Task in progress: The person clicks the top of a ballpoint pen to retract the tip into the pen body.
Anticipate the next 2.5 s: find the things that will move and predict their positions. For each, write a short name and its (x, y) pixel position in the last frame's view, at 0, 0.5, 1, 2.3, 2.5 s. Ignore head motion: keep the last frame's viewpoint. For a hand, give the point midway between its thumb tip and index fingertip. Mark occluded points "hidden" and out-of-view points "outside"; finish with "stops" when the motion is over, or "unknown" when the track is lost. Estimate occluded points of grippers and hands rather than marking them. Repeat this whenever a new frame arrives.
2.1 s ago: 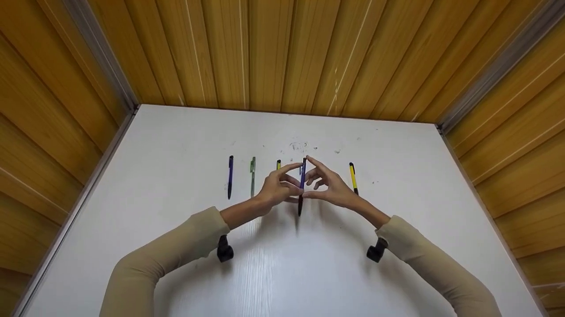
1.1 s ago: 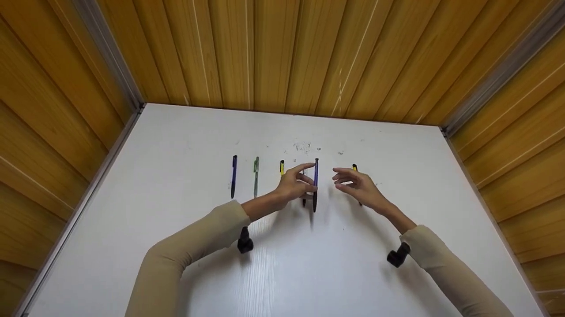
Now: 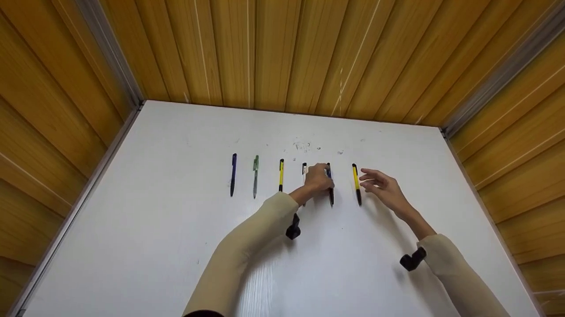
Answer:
left hand: (336, 179) (337, 182) (354, 179) (361, 180) (357, 177)
right hand: (367, 180) (372, 182) (382, 179) (396, 187) (392, 186)

